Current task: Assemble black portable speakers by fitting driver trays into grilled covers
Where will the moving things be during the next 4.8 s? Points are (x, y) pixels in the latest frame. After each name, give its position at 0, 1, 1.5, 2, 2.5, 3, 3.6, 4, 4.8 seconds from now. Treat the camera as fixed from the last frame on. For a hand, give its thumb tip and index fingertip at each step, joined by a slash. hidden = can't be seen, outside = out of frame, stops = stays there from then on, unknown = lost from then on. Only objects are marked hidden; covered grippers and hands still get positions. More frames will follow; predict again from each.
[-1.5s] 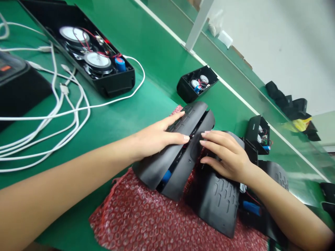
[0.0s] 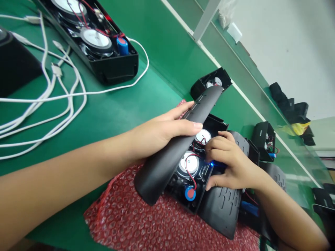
black driver tray with blue battery: (198, 164) (199, 169) (202, 175) (201, 177) (201, 177) (200, 176) hidden hidden (191, 157)
left hand: (203, 126)/(194, 105) (201, 128)/(193, 103) (203, 125)/(191, 103) (202, 130)/(193, 103) (201, 130)/(192, 104) (196, 129)/(190, 104) (173, 112)/(192, 109) (190, 127)/(191, 107) (201, 130)/(194, 108)
right hand: (205, 192)/(209, 165) (202, 189)/(215, 168) (201, 195)/(207, 172) (201, 194)/(205, 169) (199, 191)/(208, 172) (196, 187)/(206, 167) unknown

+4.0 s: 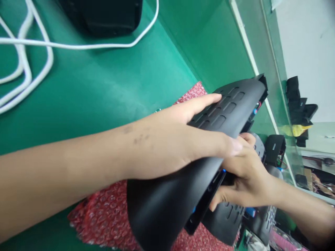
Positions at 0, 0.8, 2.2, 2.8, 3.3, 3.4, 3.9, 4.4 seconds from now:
flat black grille cover: hidden hidden (160, 116) (159, 176) stops
black driver tray with blue battery: hidden (205, 163) (193, 144) outside outside outside outside outside
left hand: (224, 133)/(217, 95) (235, 137)/(219, 96) (171, 116)/(172, 85) outside outside outside outside outside

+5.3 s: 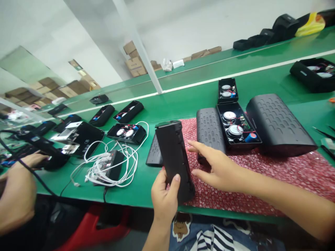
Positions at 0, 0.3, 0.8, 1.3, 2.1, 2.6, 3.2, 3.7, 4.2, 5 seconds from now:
black driver tray with blue battery: (175, 162) (179, 155) (193, 104) (199, 107) (211, 121) (213, 126) (210, 130) (207, 124) (204, 119) (204, 119)
black speaker with grilled cover: (210, 136) (210, 136) (210, 136) (210, 136) (210, 136) (210, 136) (210, 136) (210, 136) (206, 139) (207, 156)
left hand: (177, 174)/(176, 169) (170, 163)/(167, 163) (172, 136)/(171, 138) (174, 138)/(174, 139) (179, 138)/(174, 142) (182, 133)/(173, 136) (187, 131)/(179, 131) (189, 132)/(183, 132) (221, 106)/(215, 109) (191, 114)/(195, 112)
right hand: (196, 169)/(186, 142) (216, 134)/(210, 125) (305, 84)/(307, 70) outside outside outside outside outside (262, 126)/(254, 128) (203, 150)/(198, 120)

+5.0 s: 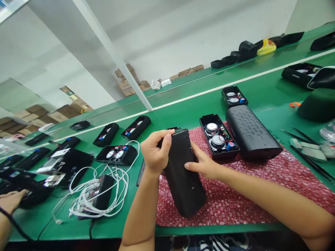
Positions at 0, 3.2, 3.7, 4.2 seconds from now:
black speaker with grilled cover: (183, 173) (180, 141) (178, 173) (176, 172)
right hand: (184, 166)/(180, 137) (193, 185)/(182, 135) (190, 183)/(187, 139) (189, 182)/(186, 136)

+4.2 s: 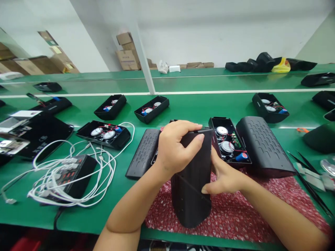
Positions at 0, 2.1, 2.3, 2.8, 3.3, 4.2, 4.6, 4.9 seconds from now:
black driver tray with blue battery: (159, 150) (173, 149) (171, 146) (173, 174) (209, 214) (201, 207) (199, 204) (199, 202)
black speaker with grilled cover: (192, 178) hidden (208, 101) (216, 115) stops
left hand: (201, 135)/(203, 129) (176, 136)/(171, 135) (187, 152)/(181, 147) (169, 183)/(178, 175) (191, 227)/(201, 228) (192, 230)/(195, 230) (188, 235)/(194, 236) (189, 229)/(194, 234)

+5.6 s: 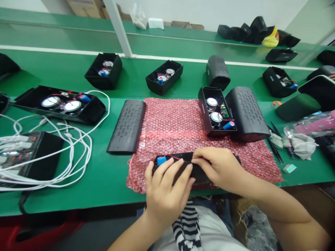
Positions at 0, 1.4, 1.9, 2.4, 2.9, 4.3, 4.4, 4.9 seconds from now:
left hand: (189, 177)/(190, 168) (187, 173)/(192, 169) (187, 174)/(192, 171) (190, 176)/(193, 171) (189, 176)/(194, 173) (200, 160)/(202, 157) (202, 159)/(206, 153) (202, 157)/(207, 157)
right hand: (197, 158)/(195, 163) (193, 163)/(189, 168) (192, 166)/(192, 168) (196, 153)/(194, 157) (195, 162)/(193, 162) (221, 153)/(220, 158) (221, 153)/(220, 157) (213, 152)/(209, 155)

